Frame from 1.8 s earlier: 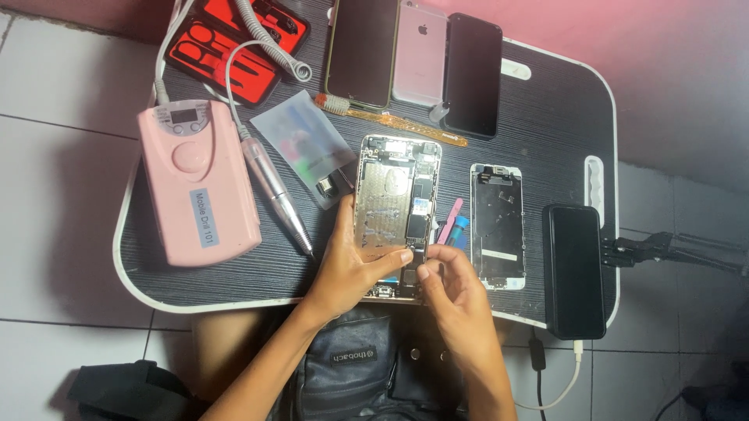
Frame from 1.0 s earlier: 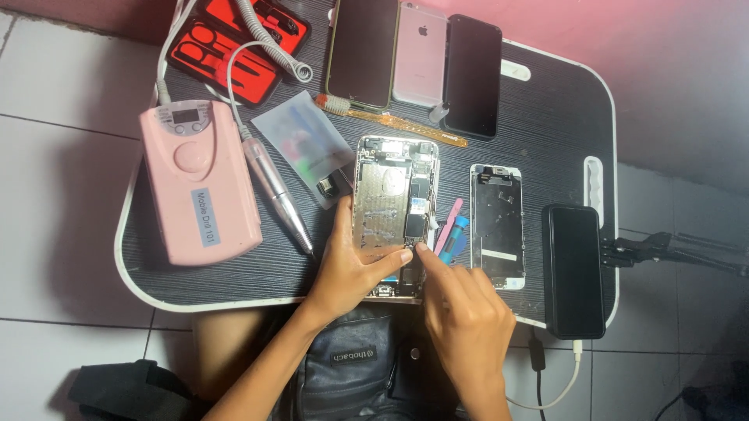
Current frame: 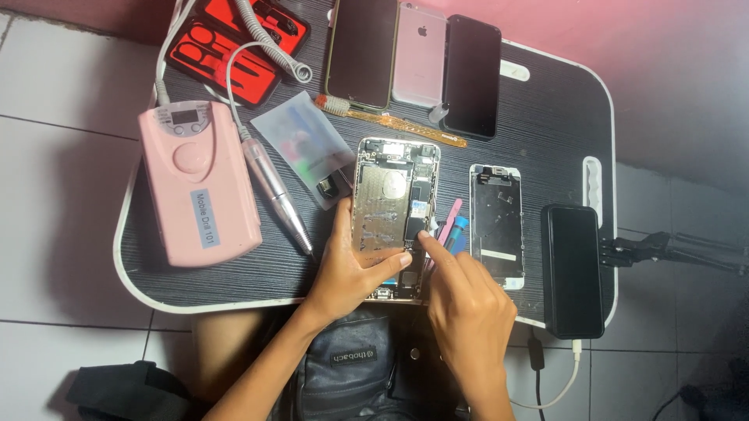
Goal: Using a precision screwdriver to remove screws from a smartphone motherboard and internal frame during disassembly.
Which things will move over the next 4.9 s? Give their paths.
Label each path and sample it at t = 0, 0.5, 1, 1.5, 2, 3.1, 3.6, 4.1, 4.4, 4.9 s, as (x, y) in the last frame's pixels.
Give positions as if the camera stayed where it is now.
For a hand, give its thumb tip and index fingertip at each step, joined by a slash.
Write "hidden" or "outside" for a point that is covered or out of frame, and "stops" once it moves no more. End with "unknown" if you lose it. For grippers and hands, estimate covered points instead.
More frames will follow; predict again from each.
blue precision screwdriver: (452, 240) (452, 240) (452, 240) (452, 240) (452, 240) (452, 254) (502, 247) (491, 249) (488, 246) (485, 248)
right hand: (443, 273)/(428, 236) (440, 270)/(427, 235) (447, 279)/(429, 248) (437, 282)/(425, 248) (540, 268)/(525, 243) (430, 264)/(464, 248) (493, 271)/(573, 289) (492, 272)/(566, 295) (489, 271)/(559, 289) (471, 274)/(548, 294)

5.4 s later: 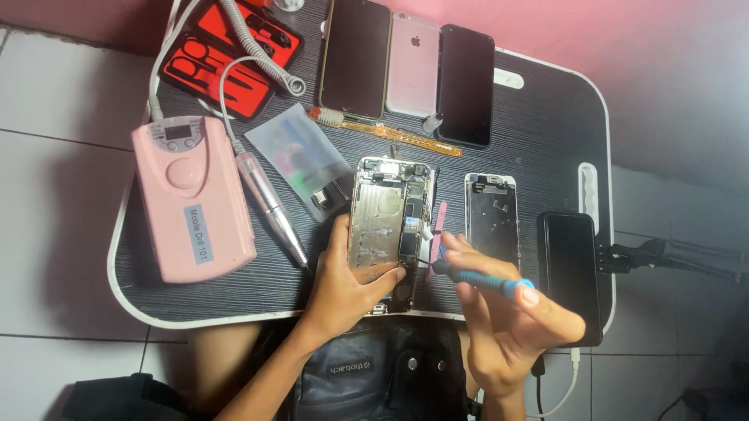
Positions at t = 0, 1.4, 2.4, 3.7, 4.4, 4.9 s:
blue precision screwdriver: (474, 277) (489, 287) (481, 271) (475, 284) (477, 280) (473, 292)
right hand: (459, 292)/(520, 299) (458, 303)/(548, 312) (474, 288)/(539, 285) (430, 323)/(530, 307) (454, 297)/(535, 303) (424, 319)/(524, 318)

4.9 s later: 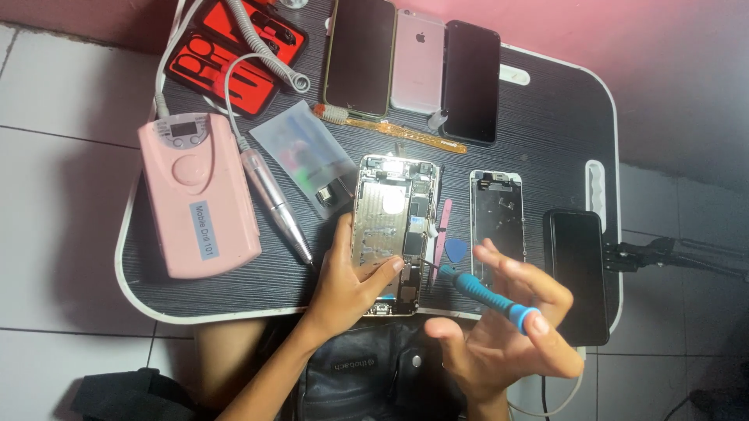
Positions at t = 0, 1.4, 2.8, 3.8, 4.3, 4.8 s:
blue precision screwdriver: (480, 292) (487, 294) (490, 291) (487, 279) (492, 275) (487, 282)
left hand: (395, 265)/(378, 214) (398, 266)/(380, 215) (397, 267)/(381, 213) (396, 263)/(380, 213) (388, 254)/(384, 215) (370, 238)/(382, 206)
right hand: (429, 320)/(531, 319) (470, 288)/(552, 324) (463, 289)/(558, 310) (473, 290)/(548, 301) (476, 286)/(546, 296) (450, 290)/(540, 303)

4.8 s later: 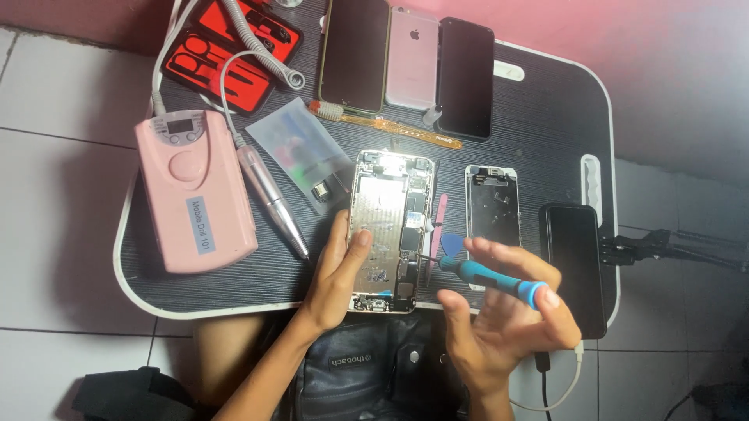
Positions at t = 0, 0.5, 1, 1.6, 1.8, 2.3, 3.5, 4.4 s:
left hand: (366, 234)/(379, 202) (348, 230)/(352, 197) (389, 252)/(383, 212) stops
right hand: (447, 285)/(534, 295) (434, 280)/(531, 282) (454, 272)/(539, 289) (460, 271)/(545, 291) (456, 272)/(539, 289) (456, 270)/(539, 292) (476, 298)/(532, 298) (434, 293)/(518, 291)

